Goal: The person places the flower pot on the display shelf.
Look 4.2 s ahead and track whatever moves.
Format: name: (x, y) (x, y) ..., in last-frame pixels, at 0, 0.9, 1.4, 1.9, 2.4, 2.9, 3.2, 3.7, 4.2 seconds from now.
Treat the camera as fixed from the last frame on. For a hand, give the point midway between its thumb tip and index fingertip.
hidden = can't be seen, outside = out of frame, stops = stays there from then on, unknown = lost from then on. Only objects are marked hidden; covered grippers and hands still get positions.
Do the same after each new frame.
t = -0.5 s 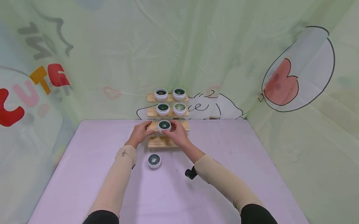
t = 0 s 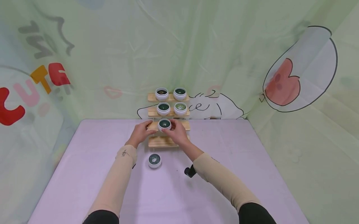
right hand: (174, 125) (173, 124) (177, 132) (173, 146) (168, 161) (167, 165) (167, 164) (166, 162) (165, 161)

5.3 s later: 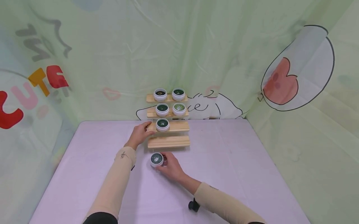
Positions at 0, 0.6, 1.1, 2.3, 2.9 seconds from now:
small white flower pot with gray-green top: (156, 160) (167, 155) (176, 148) (180, 128) (178, 125)
right hand: (167, 160) (177, 156) (186, 148) (189, 129) (188, 126)

